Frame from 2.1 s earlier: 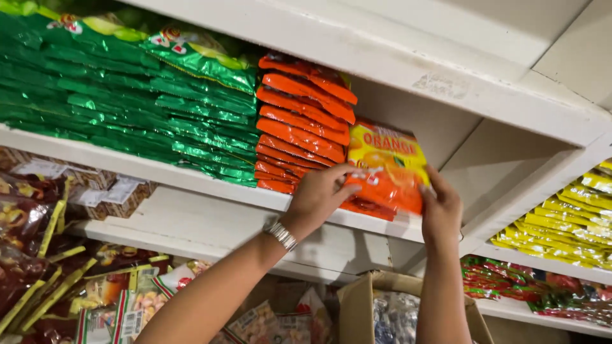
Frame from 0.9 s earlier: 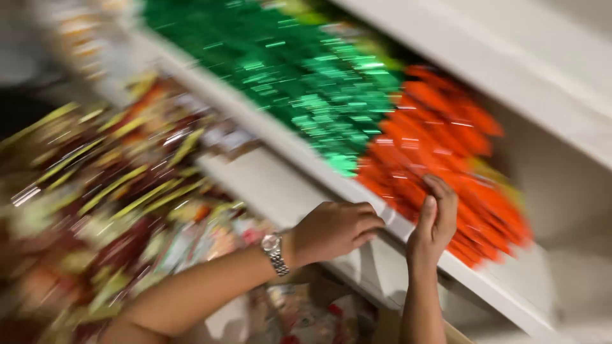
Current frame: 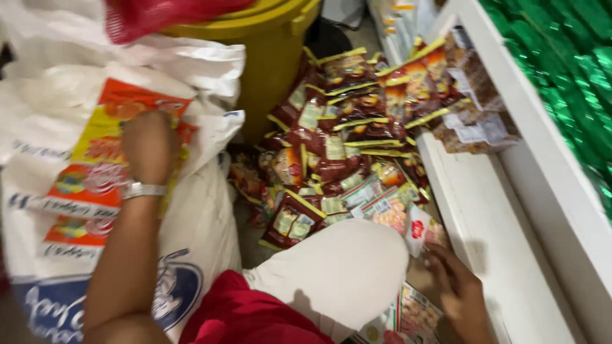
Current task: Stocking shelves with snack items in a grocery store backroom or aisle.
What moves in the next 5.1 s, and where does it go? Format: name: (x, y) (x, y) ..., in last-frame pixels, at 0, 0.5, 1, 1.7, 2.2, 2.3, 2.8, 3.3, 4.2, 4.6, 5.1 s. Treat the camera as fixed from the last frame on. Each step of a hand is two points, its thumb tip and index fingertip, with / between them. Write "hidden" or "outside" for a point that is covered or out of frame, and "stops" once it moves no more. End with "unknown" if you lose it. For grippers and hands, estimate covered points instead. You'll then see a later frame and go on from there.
orange and yellow candy bag: (113, 150) (472, 221) outside outside outside outside outside hidden hidden hidden outside
orange and yellow candy bag: (81, 232) (81, 232) hidden hidden hidden hidden hidden hidden (121, 169) (438, 213) (561, 282)
left hand: (165, 125)/(165, 129) (390, 202)/(415, 202) (485, 321)/(502, 296) outside outside outside outside (478, 259)/(487, 252) (192, 131)/(185, 126) (384, 220)/(406, 218) (461, 268)/(473, 249)
right hand: (433, 263)/(431, 249) (510, 288)/(448, 260) outside outside outside outside outside (488, 277)/(490, 266) (463, 276)/(466, 262) (506, 282)/(443, 257) (498, 310)/(505, 288)

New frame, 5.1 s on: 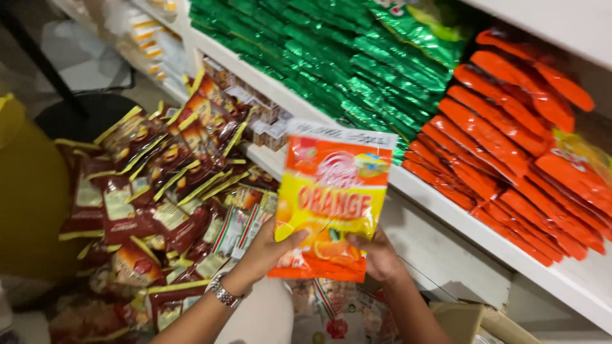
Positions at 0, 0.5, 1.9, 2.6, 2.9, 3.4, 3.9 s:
orange and yellow candy bag: (332, 203) (449, 237) (585, 159) hidden hidden hidden hidden
orange and yellow candy bag: outside outside outside outside outside (63, 294) (408, 210)
left hand: (303, 233)/(303, 209) (380, 284)/(386, 247) (512, 170)/(526, 158) (65, 282)/(58, 275) outside (44, 265)/(27, 258) (331, 155)/(327, 152)
right hand: (350, 234)/(346, 213) (429, 292)/(440, 273) outside (331, 242)/(325, 233) (326, 241)/(321, 231) (307, 254)/(299, 244) (354, 252)/(353, 234)

